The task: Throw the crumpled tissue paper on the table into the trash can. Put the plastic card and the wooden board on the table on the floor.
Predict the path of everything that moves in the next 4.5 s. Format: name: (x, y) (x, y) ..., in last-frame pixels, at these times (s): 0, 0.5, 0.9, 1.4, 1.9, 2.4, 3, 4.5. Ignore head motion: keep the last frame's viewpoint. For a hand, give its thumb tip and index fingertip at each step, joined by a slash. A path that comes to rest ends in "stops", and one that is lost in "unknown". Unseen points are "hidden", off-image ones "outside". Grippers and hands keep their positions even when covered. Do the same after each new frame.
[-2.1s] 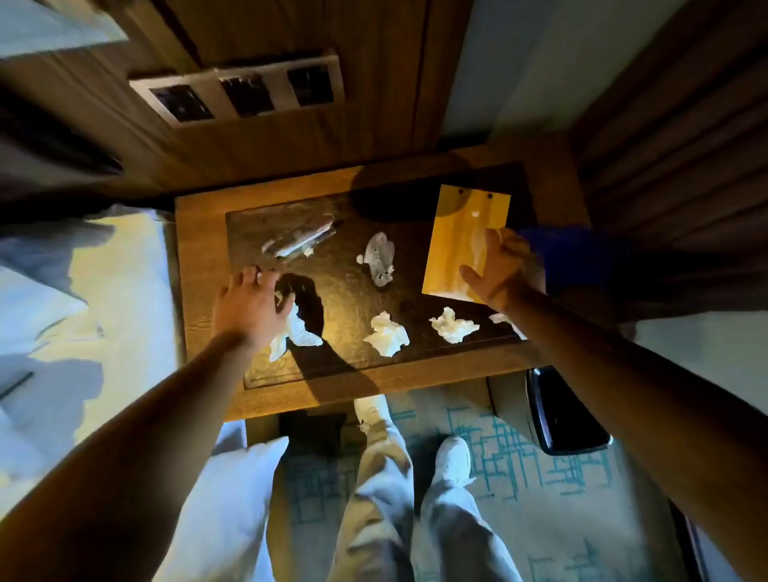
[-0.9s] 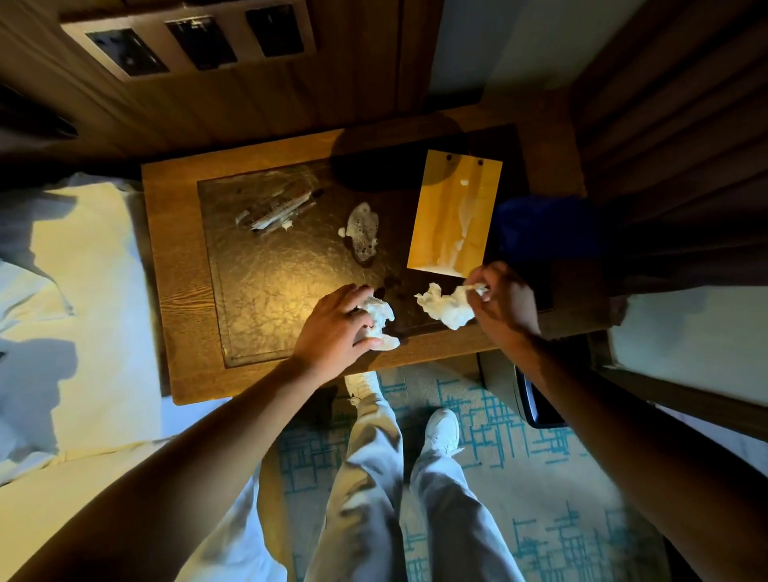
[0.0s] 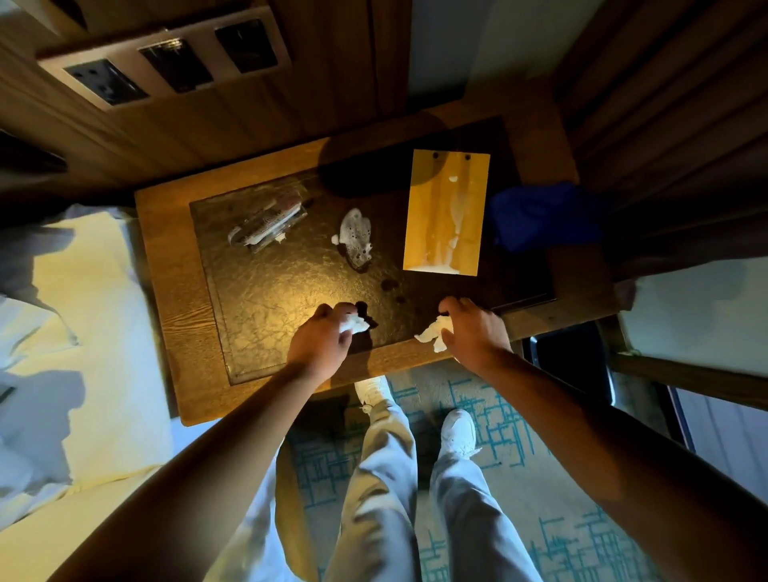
crumpled white tissue: (354, 324) (400, 303) (527, 336) (576, 387) (556, 369) (548, 363) hidden hidden
crumpled white tissue: (437, 332) (553, 366) (661, 465) (673, 470) (599, 395) (569, 375) hidden hidden
left hand: (348, 329)/(353, 306) (409, 306)/(421, 292) (519, 340)/(560, 321) (576, 395)/(597, 384) (563, 369)/(568, 359) (543, 365)/(557, 357) (569, 369)/(567, 338) (255, 225)/(251, 205)
right hand: (443, 329)/(442, 309) (568, 368)/(558, 346) (659, 488)/(687, 468) (674, 484)/(687, 475) (607, 410)/(609, 393) (572, 395)/(573, 383) (587, 395)/(597, 370) (463, 212)/(483, 205)

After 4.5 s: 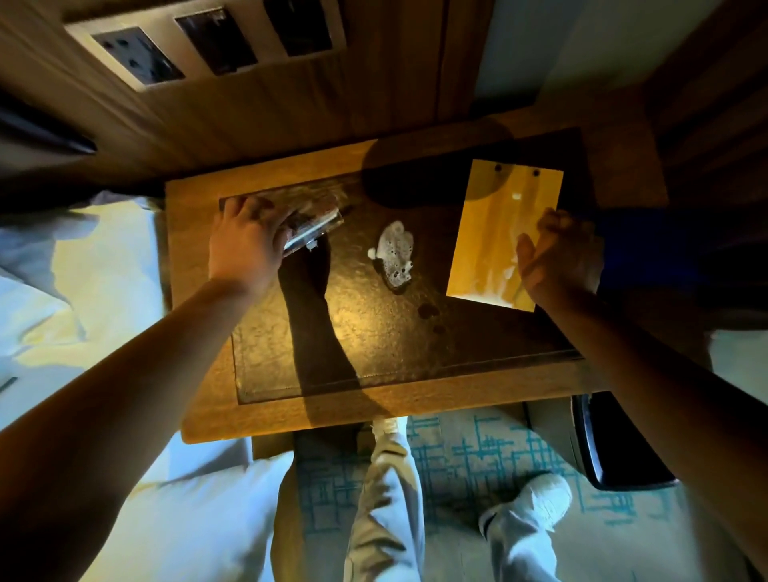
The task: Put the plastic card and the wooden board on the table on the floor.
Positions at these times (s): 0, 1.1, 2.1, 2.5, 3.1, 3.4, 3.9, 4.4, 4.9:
clear plastic sign card: (308, 226) (318, 241) outside outside outside outside outside (611, 549) (607, 542)
wooden clipboard: (503, 234) (493, 252) outside outside outside outside outside outside outside
left hand: (285, 230)/(284, 207) (299, 242)/(294, 225) outside outside outside outside outside (632, 560)/(635, 556) (624, 553)/(630, 550)
right hand: (526, 236)/(551, 230) (520, 240)/(539, 211) outside outside outside outside outside outside outside

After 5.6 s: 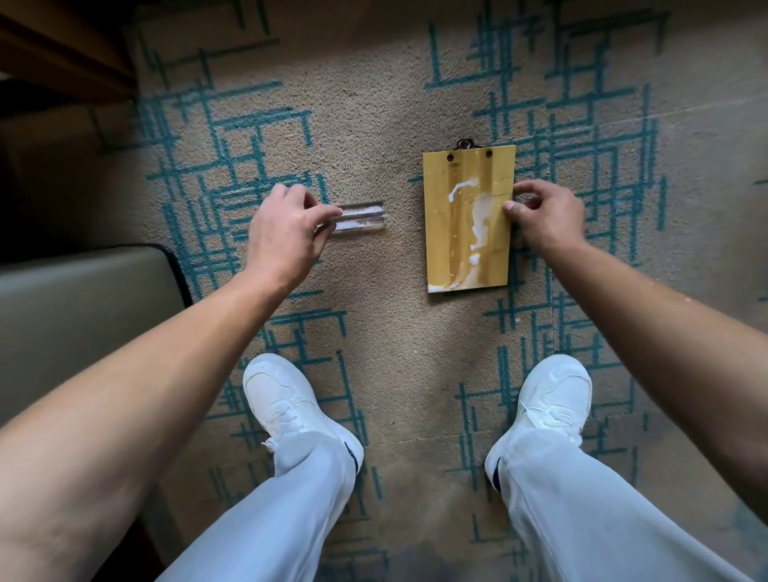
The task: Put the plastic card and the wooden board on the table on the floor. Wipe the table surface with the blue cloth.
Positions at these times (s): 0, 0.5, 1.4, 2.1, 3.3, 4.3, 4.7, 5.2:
wooden clipboard: (468, 218) (427, 222) stops
left hand: (333, 225)/(332, 210) (243, 230)/(224, 271) outside outside outside outside outside outside
right hand: (503, 202)/(509, 187) (497, 192)/(527, 213) unknown

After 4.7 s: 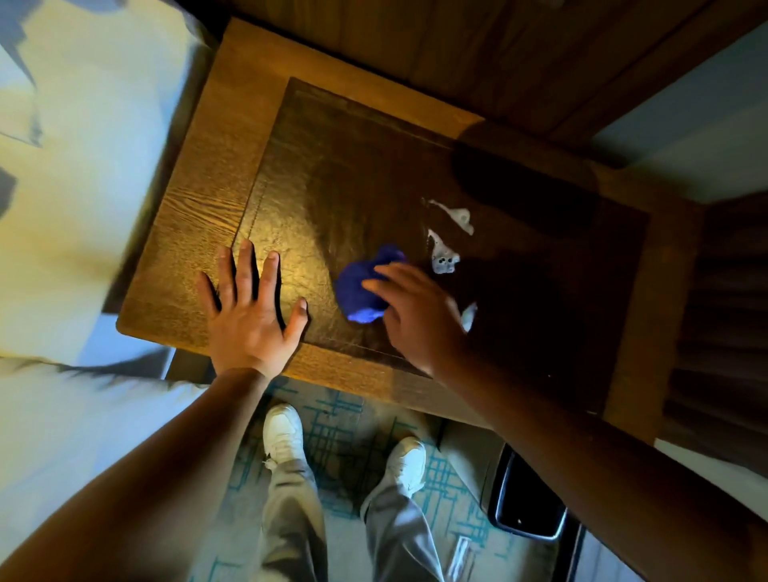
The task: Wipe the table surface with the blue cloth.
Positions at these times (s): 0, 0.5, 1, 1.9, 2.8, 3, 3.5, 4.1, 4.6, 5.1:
blue cloth: (367, 286) (434, 221) (505, 241) (554, 386) (394, 347) (403, 307) (422, 243) (586, 407) (415, 384) (407, 364)
right hand: (392, 306)/(369, 286) (431, 258)/(415, 233) (525, 275)/(510, 249) (517, 413)/(532, 384) (391, 393)/(374, 366) (397, 342)/(387, 314) (418, 285)/(406, 258) (541, 416)/(565, 392) (427, 420)/(408, 389) (388, 395)/(374, 370)

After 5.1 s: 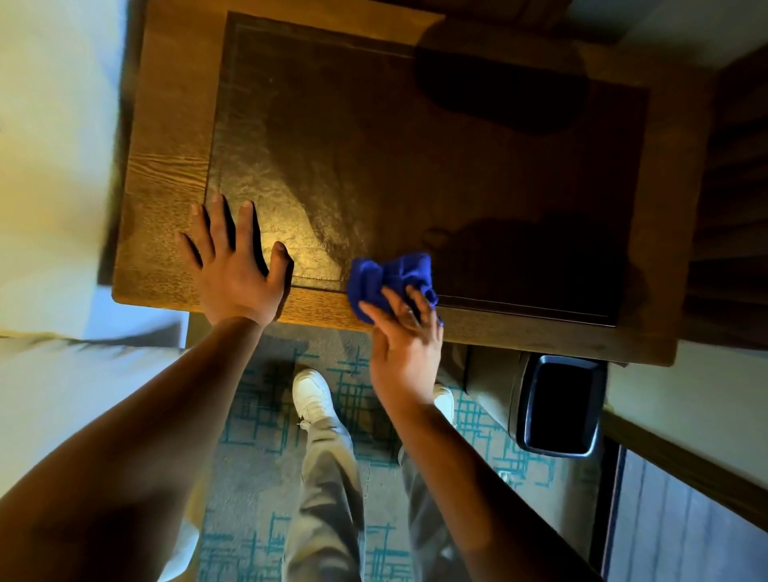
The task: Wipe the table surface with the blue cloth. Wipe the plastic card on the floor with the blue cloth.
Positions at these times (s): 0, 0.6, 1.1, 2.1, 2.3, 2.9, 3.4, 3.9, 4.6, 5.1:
clear plastic sign card: (500, 494) (500, 494) (500, 494) (500, 494) (500, 494) (500, 494) (500, 494) (500, 494) outside outside
blue cloth: (391, 286) (377, 317) (341, 265) (679, 432) (710, 514) outside outside (490, 575) outside outside
left hand: (272, 246)/(241, 205) (270, 249)/(245, 208) (348, 251)/(344, 259) (613, 348)/(593, 312) (577, 367)/(587, 327) (564, 379)/(609, 347) (530, 547)/(542, 533) (502, 500)/(508, 503) outside outside
right hand: (383, 325)/(366, 303) (383, 313)/(384, 292) (380, 282)/(356, 263) (677, 441)/(676, 465) (719, 529)/(700, 540) outside outside (491, 577)/(490, 578) outside outside

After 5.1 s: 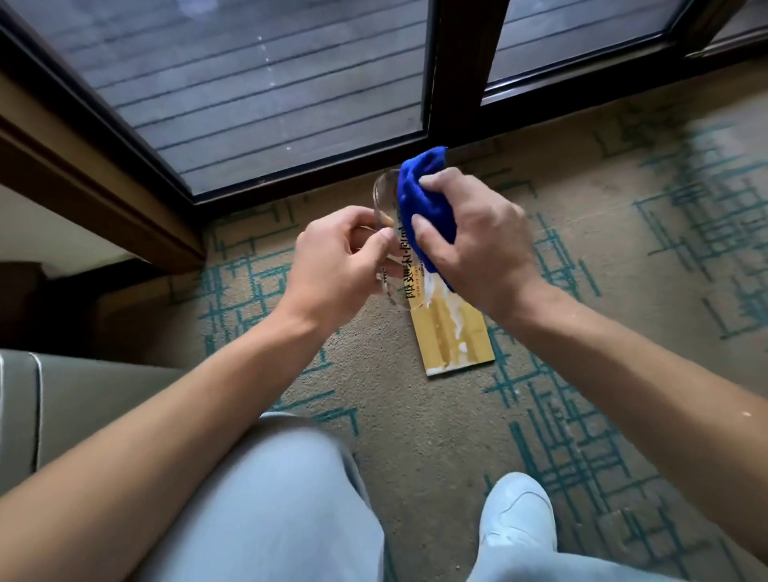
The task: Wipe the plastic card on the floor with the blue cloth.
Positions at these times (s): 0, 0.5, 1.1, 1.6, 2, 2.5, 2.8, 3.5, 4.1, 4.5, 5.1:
clear plastic sign card: (394, 238) (359, 228) (401, 274) (426, 288) (405, 254) (396, 274) (386, 288) (391, 260) (417, 289) (406, 257) (373, 269)
blue cloth: (426, 210) (410, 314) (440, 218) (463, 264) (457, 343) (442, 227) (425, 258) (483, 270) (446, 348) (432, 306) (463, 259)
left hand: (386, 235)/(391, 231) (334, 234)/(340, 228) (369, 269)/(381, 269) (389, 279)/(396, 275) (371, 258)/(380, 260) (371, 274)/(370, 273) (375, 279)/(371, 278) (360, 268)/(362, 265) (386, 282)/(383, 266) (364, 251)/(373, 237) (356, 257)/(360, 241)
right hand: (417, 214)/(424, 187) (405, 322)/(406, 299) (464, 201)/(439, 188) (464, 230)/(415, 237) (441, 296)/(426, 315) (444, 207)/(434, 189) (416, 267)/(421, 242) (488, 238)/(474, 241) (442, 277)/(410, 304) (443, 281)/(427, 262) (448, 235)/(456, 216)

